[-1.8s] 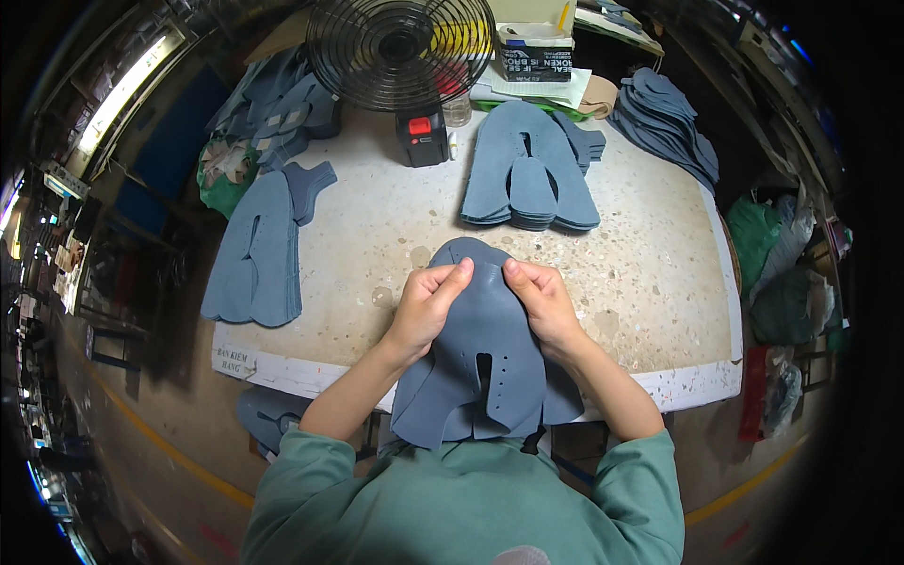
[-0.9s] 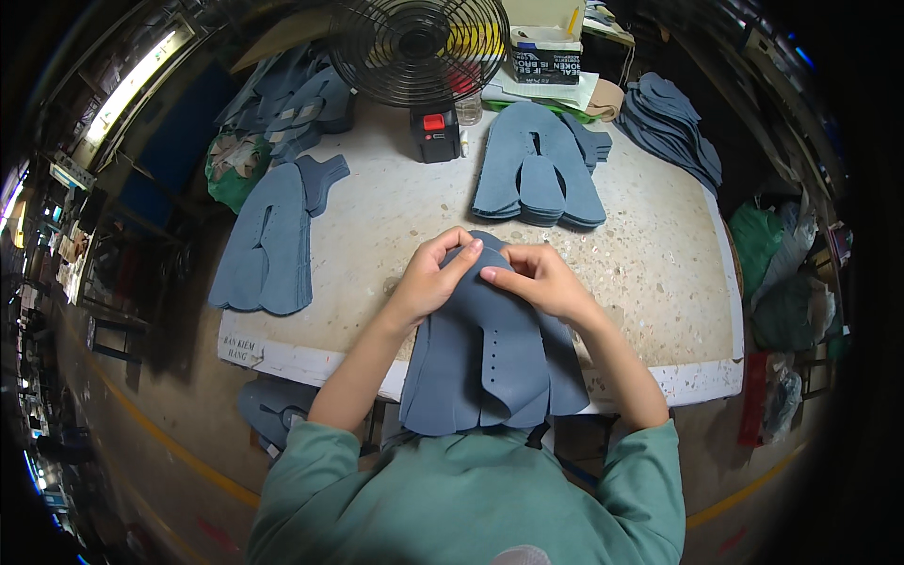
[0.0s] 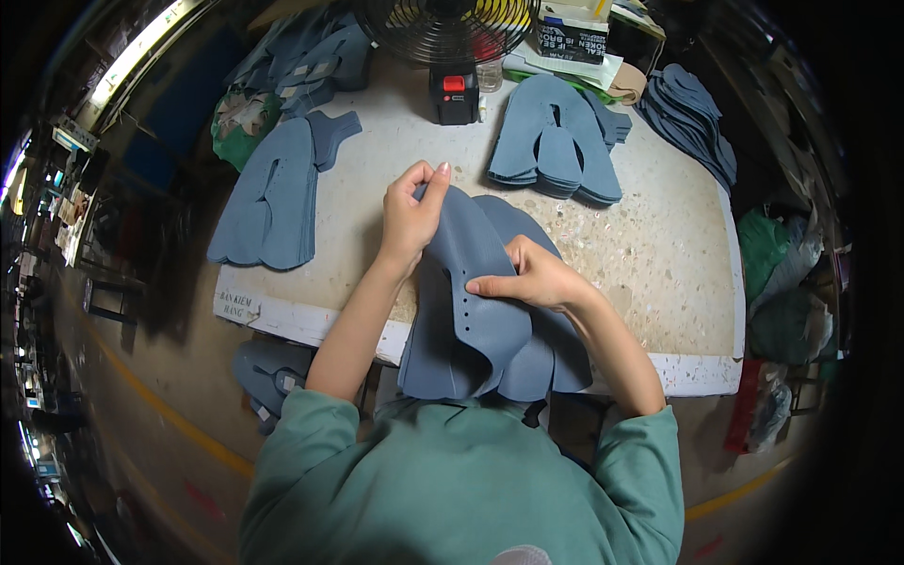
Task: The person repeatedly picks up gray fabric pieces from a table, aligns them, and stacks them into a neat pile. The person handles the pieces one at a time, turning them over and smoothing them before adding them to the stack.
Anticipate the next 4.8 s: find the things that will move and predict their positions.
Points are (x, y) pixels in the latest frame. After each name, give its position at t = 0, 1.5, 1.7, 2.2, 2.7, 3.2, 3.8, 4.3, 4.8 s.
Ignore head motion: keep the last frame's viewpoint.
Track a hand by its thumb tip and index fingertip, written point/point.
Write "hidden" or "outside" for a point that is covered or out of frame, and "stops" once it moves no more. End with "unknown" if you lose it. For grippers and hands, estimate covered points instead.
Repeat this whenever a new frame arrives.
gray shoe upper with eyelets: (470, 275) (480, 273) (481, 273) (497, 272) (499, 275) (499, 274) (533, 282) (544, 278) (556, 294)
left hand: (446, 167)/(436, 198) (483, 219)/(491, 215) (486, 230)/(486, 227) (473, 302)/(470, 299) (446, 371)/(453, 372) (408, 371)/(418, 378) (430, 287)/(428, 281) (469, 305)/(459, 288) (476, 311)/(462, 296)
right hand: (471, 291)/(497, 299) (474, 200)/(472, 193) (476, 202)/(477, 205) (495, 182)/(510, 214) (496, 181)/(508, 214) (508, 206)/(509, 199) (586, 310)/(579, 277) (582, 345)/(564, 301) (604, 317)/(608, 280)

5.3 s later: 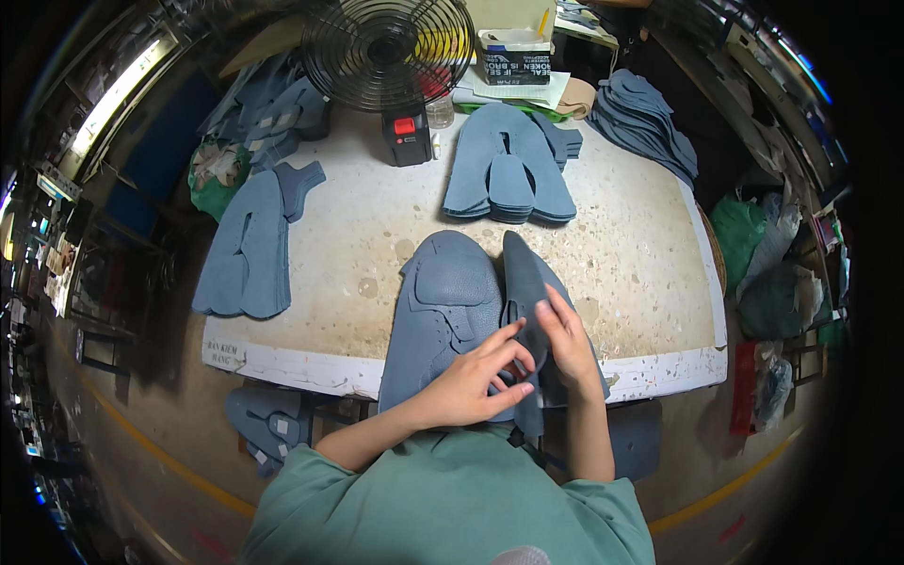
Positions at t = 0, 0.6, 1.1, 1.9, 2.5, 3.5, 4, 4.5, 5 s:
gray shoe upper with eyelets: (562, 318) (513, 263) (495, 292) (468, 295) (467, 290) (466, 302) (451, 306) (449, 306) (490, 215)
gray shoe upper with eyelets: (523, 304) (407, 227) (435, 296) (473, 305) hidden hidden hidden hidden hidden
left hand: (524, 387)/(525, 367) (427, 315)/(439, 300) (422, 327)/(410, 309) (427, 362)/(410, 328) (421, 358)/(411, 338) (409, 363)/(420, 339) (374, 358)/(389, 333) (377, 359)/(391, 334) (410, 233)/(429, 191)
right hand: (536, 309)/(528, 286) (571, 306)/(549, 268) (544, 317)/(543, 283) (520, 323)/(513, 287) (522, 320)/(528, 282) (496, 346)/(512, 294) (501, 350)/(520, 300) (493, 359)/(487, 328) (578, 191)/(544, 157)

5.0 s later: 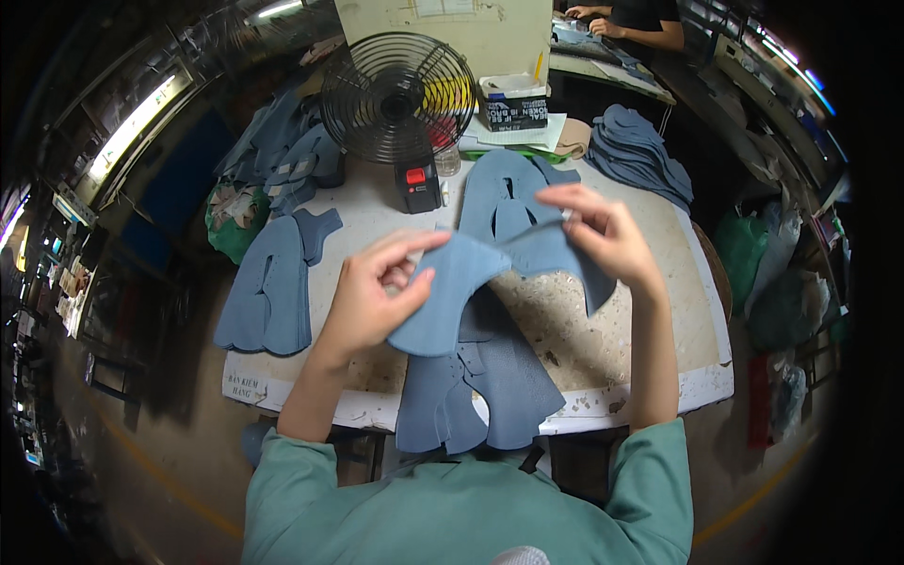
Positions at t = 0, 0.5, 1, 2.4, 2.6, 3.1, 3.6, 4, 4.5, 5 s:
gray shoe upper with eyelets: (494, 257) (504, 196) (506, 191) stops
gray shoe tongue piece: (480, 319) (480, 319) (480, 319) (424, 245) (406, 256) (445, 283) hidden hidden hidden hidden
gray shoe tongue piece: hidden hidden hidden (454, 305) (456, 297) (469, 282) (500, 248) (517, 223) stops
gray Y-shaped perforated piece: (466, 362) (466, 362) (466, 362) (466, 362) (466, 362) (466, 362) (466, 362) (465, 314) (406, 242) (442, 251)
gray Y-shaped perforated piece: hidden hidden hidden hidden hidden hidden hidden hidden (450, 329) (467, 302)
left hand: (425, 276)/(440, 238) (456, 226)/(463, 206) (460, 211)/(463, 196) (408, 239)/(416, 239) (404, 244)/(414, 241) (446, 272)/(458, 261) (464, 292)/(468, 275) (461, 314)/(471, 293) (405, 245)/(407, 238) (442, 270)/(440, 249)
right hand: (574, 230)/(541, 201) (552, 217)/(556, 190) (561, 213)/(563, 192) (479, 328)/(468, 305) (477, 322)/(469, 304) (493, 280)/(484, 262) (512, 239)/(513, 233) (532, 216)/(535, 206) (458, 331)/(444, 316) (475, 280)/(479, 270)

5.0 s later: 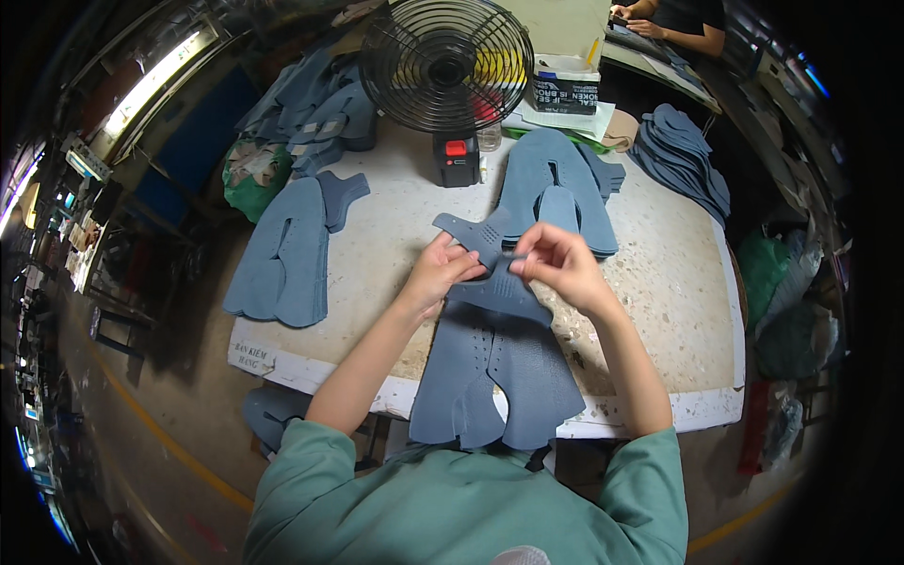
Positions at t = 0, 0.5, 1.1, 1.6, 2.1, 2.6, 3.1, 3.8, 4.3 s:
gray Y-shaped perforated piece: (482, 234) (496, 257) hidden hidden hidden hidden hidden hidden hidden
gray Y-shaped perforated piece: (503, 292) (506, 254) (593, 171) (602, 168) (605, 173) stops
gray shoe upper with eyelets: (492, 346) (492, 346) (492, 346) (492, 346) (492, 346) (492, 346) (508, 313) (507, 330) (513, 328)
left hand: (476, 253)/(475, 229) (492, 269)/(496, 247) (479, 250)/(487, 243) (465, 241)/(477, 239) (459, 236)/(470, 235) (465, 257)/(467, 255) (473, 262)/(475, 260) (465, 260)/(476, 256) (497, 269)/(504, 277)
right hand: (513, 270)/(518, 259) (527, 238)/(533, 230) (611, 161)/(612, 155) (619, 166)/(623, 162) (622, 197)/(622, 194) (530, 269)/(530, 261) (551, 258)/(555, 248) (533, 264)/(525, 254) (533, 270)/(526, 264)

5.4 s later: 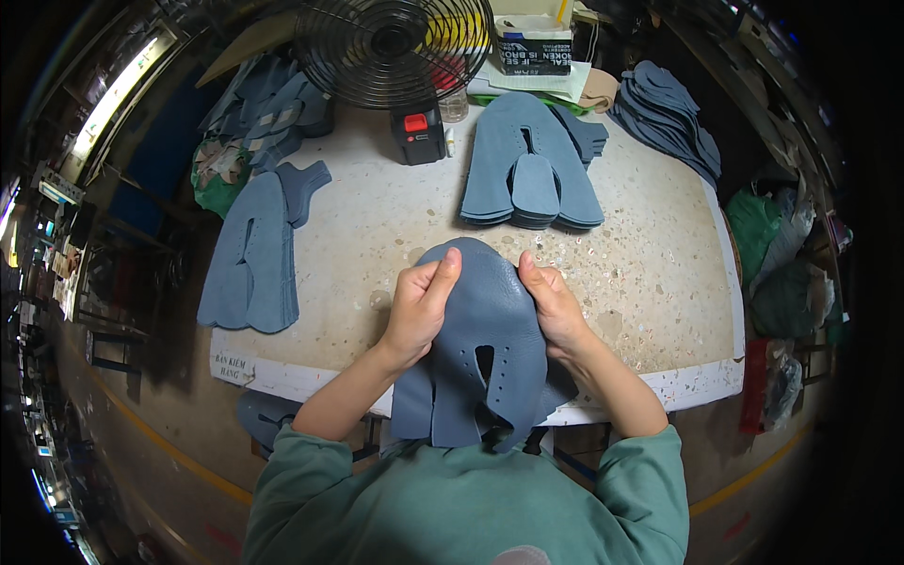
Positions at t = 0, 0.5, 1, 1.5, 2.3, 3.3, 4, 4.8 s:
gray shoe upper with eyelets: (484, 332) (471, 332) (456, 330) (453, 324) (464, 324) (483, 323) (485, 325) (493, 336)
left hand: (452, 252)/(444, 297) (467, 247)/(454, 264) (438, 220)/(427, 246) (418, 206)/(410, 234) (462, 229)/(470, 239) (474, 333)/(471, 329) (451, 442)/(459, 437) (483, 252)/(494, 263)
right hand: (525, 251)/(488, 288) (462, 273)/(471, 266) (453, 311)/(466, 313) (481, 391)/(537, 373) (533, 389)/(521, 397) (467, 236)/(475, 241) (470, 234)/(476, 239) (514, 254)/(501, 252)

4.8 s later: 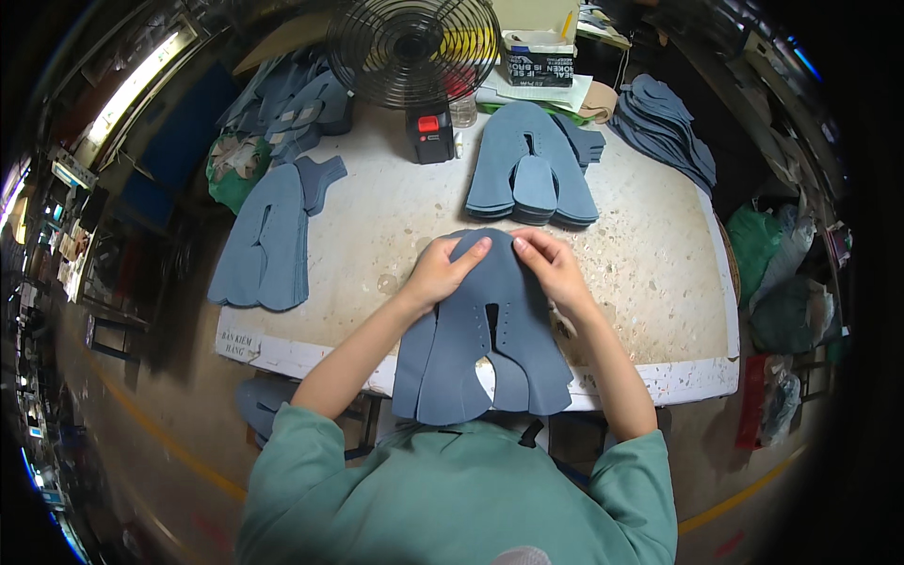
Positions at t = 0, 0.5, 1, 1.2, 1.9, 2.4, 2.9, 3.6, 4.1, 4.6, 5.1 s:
gray shoe upper with eyelets: (492, 308) (486, 299) (493, 291) (495, 302) (503, 306) (555, 362) stops
gray shoe upper with eyelets: (417, 346) (417, 346) (417, 346) (429, 292) (415, 222) (503, 316) (494, 298) (491, 294) (468, 310) (440, 302) (443, 308)
left hand: (485, 240)/(495, 253) (459, 234)/(454, 278) (455, 234)/(449, 266) (431, 237)/(421, 242) (373, 190)/(370, 207) (493, 250)/(497, 264) (471, 246)/(493, 270) (470, 250)/(490, 275) (487, 249)/(474, 256) (435, 209)/(427, 238) (424, 199)/(416, 230)
right hand: (514, 242)/(502, 242) (518, 257)/(497, 281) (519, 255)/(528, 284) (534, 268)/(551, 273) (537, 268)/(553, 269) (532, 245)/(517, 258) (521, 251)/(492, 264) (531, 247)/(494, 278) (484, 270)/(493, 264) (447, 293)/(465, 300) (471, 387)/(530, 374)

